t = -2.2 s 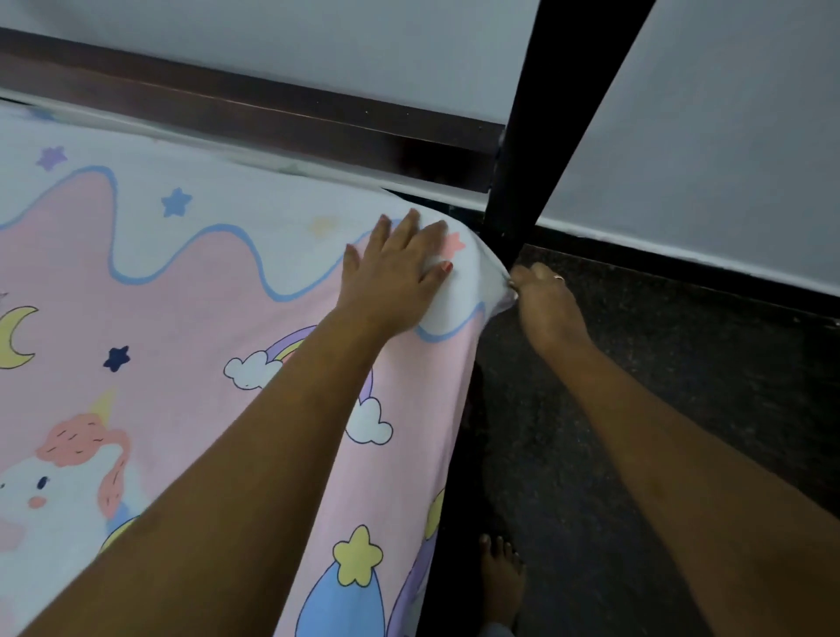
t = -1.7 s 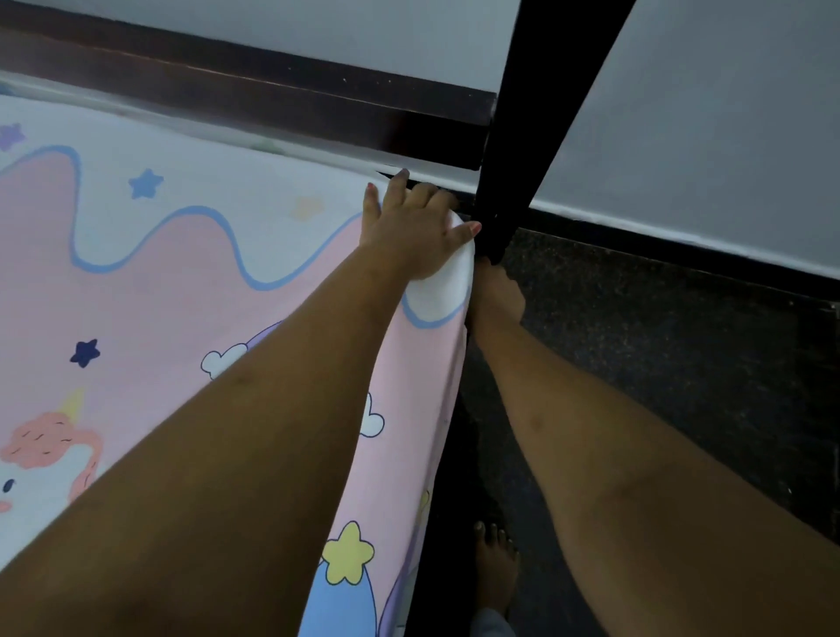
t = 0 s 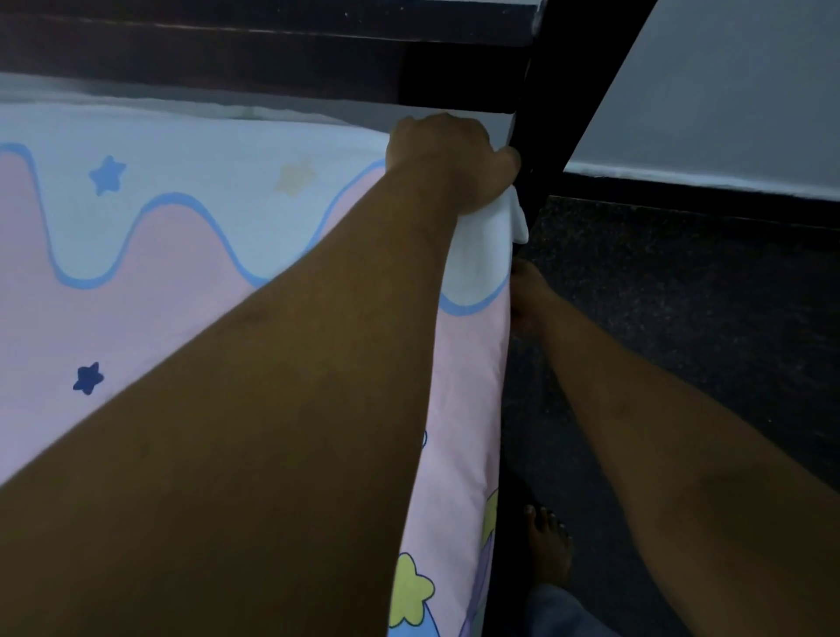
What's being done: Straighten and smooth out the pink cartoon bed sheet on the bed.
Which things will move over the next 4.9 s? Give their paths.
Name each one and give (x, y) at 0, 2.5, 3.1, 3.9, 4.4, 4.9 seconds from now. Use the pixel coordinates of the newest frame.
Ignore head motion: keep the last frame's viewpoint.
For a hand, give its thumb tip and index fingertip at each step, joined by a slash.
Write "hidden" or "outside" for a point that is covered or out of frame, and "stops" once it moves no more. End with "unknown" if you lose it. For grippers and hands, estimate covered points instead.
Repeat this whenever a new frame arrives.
pink cartoon bed sheet: (184, 282) (227, 236) (75, 532) outside outside outside
left hand: (506, 139)/(467, 166) (517, 156)/(476, 152) (247, 509)/(212, 448) outside/(162, 584) outside (209, 576)/(177, 513)
right hand: (491, 271)/(477, 275) (479, 237)/(478, 254) (297, 407)/(282, 345) (270, 419)/(260, 353) outside/(54, 606) (222, 438)/(202, 372)

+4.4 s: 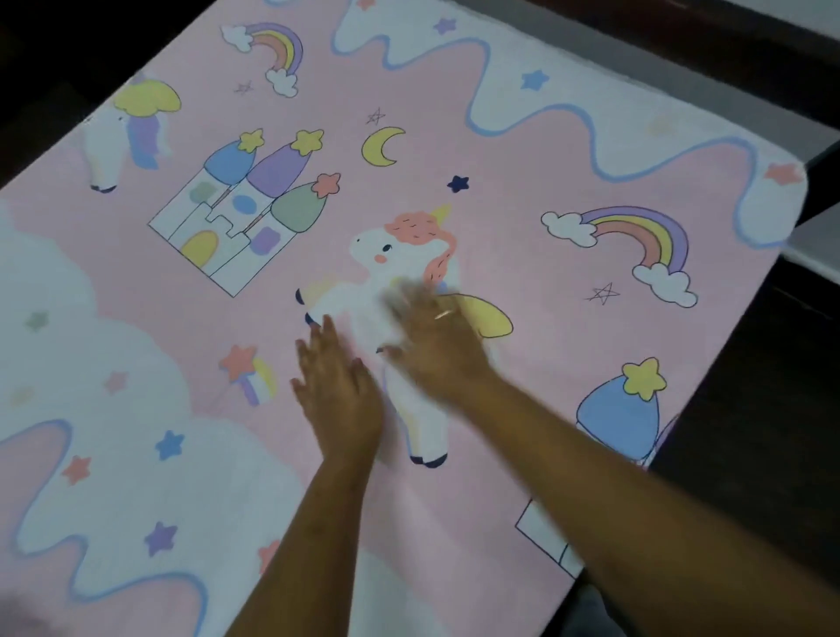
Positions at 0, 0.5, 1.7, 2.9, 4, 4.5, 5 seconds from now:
pink cartoon bed sheet: (302, 341) (374, 329) (264, 409) outside outside outside outside
left hand: (348, 365)/(320, 320) (506, 316)/(485, 279) (344, 450)/(324, 417) outside outside outside outside
right hand: (393, 335)/(392, 292) (526, 253)/(529, 210) (420, 400)/(416, 362) outside outside outside outside

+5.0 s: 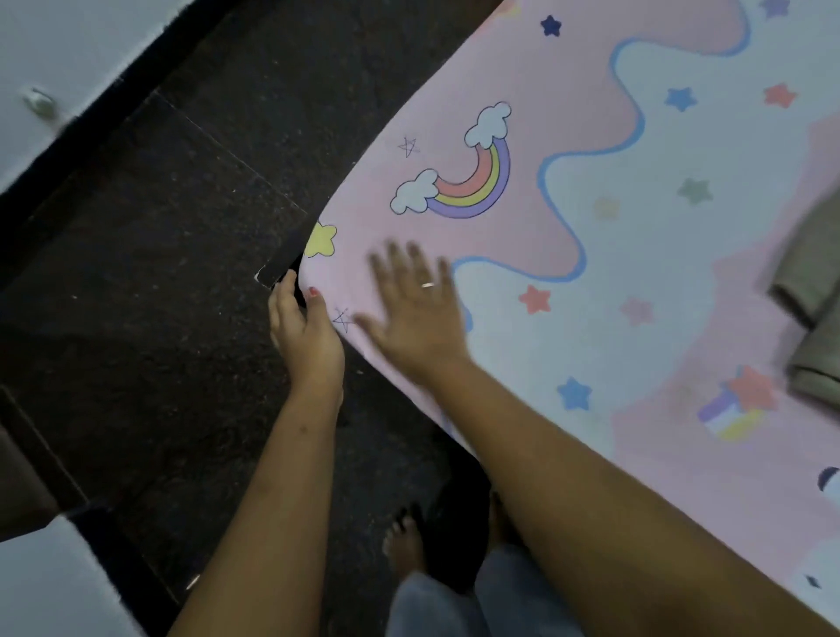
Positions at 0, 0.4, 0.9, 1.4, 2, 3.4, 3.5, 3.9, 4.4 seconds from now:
pink cartoon bed sheet: (630, 263) (609, 267) (595, 274) (689, 286) (758, 273) (734, 285) (714, 277) (681, 257) (661, 354)
left hand: (307, 288)/(289, 267) (299, 272)/(289, 255) (296, 234)/(297, 220) (438, 225)/(440, 175) (640, 261)/(653, 188) (534, 295)/(547, 275) (474, 264)/(488, 246) (340, 247)/(367, 214) (262, 330)/(316, 296)
right hand: (361, 311)/(373, 251) (427, 238)/(447, 200) (332, 249)/(329, 237) (357, 310)/(355, 282) (571, 334)/(568, 300) (571, 318)/(612, 308) (516, 294)/(560, 288) (328, 264)/(360, 245) (284, 337)/(340, 317)

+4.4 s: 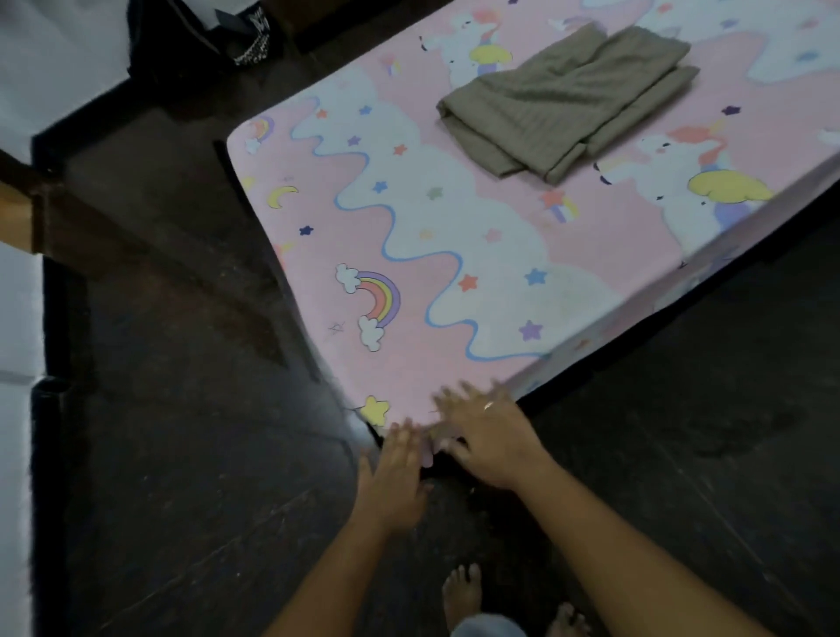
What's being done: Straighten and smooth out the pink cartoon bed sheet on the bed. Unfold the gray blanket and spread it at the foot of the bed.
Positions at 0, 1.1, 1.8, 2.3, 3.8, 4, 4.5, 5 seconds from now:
pink cartoon bed sheet: (525, 210) (404, 212) (395, 174) (347, 115) (378, 61) (379, 29) (454, 59) (531, 5)
left hand: (429, 477)/(417, 423) (231, 326)/(228, 292) (286, 189)/(292, 166) (247, 133)/(254, 122) (325, 86)/(335, 100) (319, 53)/(326, 64) (372, 17)/(386, 20) (498, 8)/(515, 14)
right hand: (446, 439)/(441, 404) (337, 278)/(366, 261) (424, 227)/(456, 223) (256, 130)/(283, 126) (353, 65)/(378, 72) (348, 30)/(379, 41) (424, 64)/(443, 73) (473, 22)/(480, 28)

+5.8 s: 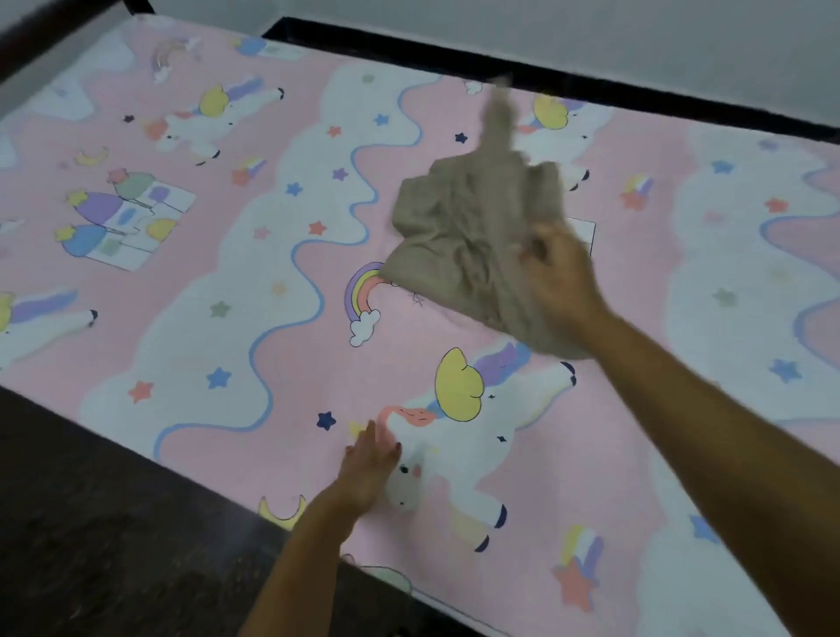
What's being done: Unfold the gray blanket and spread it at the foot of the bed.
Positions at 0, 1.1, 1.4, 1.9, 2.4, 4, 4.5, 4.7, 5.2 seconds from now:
gray blanket: (486, 243) (361, 280) hidden hidden hidden hidden hidden hidden hidden

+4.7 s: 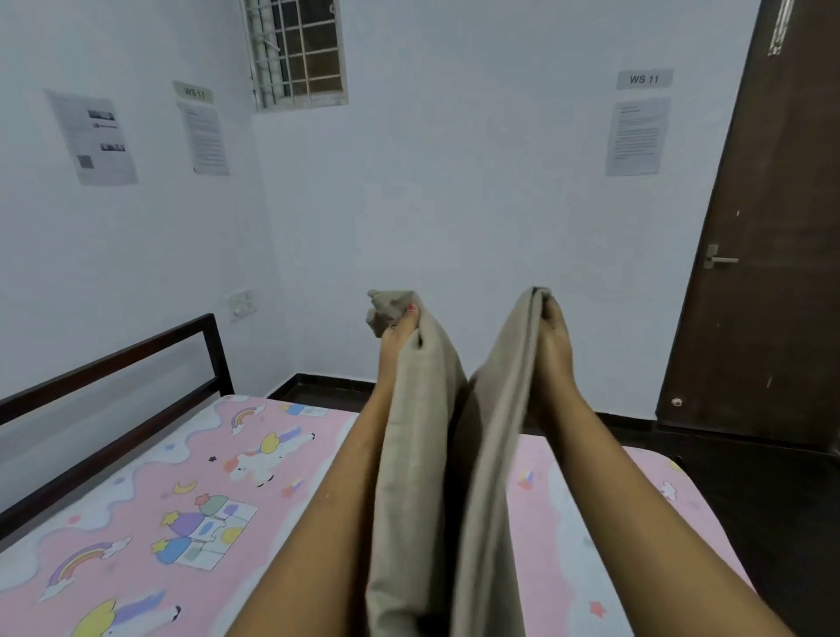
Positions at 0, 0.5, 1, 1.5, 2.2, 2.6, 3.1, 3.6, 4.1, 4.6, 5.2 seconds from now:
gray blanket: (453, 473) (464, 476) (425, 513) (417, 535) (426, 525) (433, 508) (448, 521) (462, 529) (463, 531) (486, 503) (474, 493)
right hand: (523, 301)/(514, 304) (446, 376)/(450, 356) (411, 427)/(409, 349) (440, 408)/(423, 419) (436, 423)/(428, 428) (442, 387)/(437, 386) (460, 329)/(439, 326) (466, 326)/(447, 326) (451, 319)/(449, 332) (508, 238)/(492, 247) (473, 321)/(480, 294)

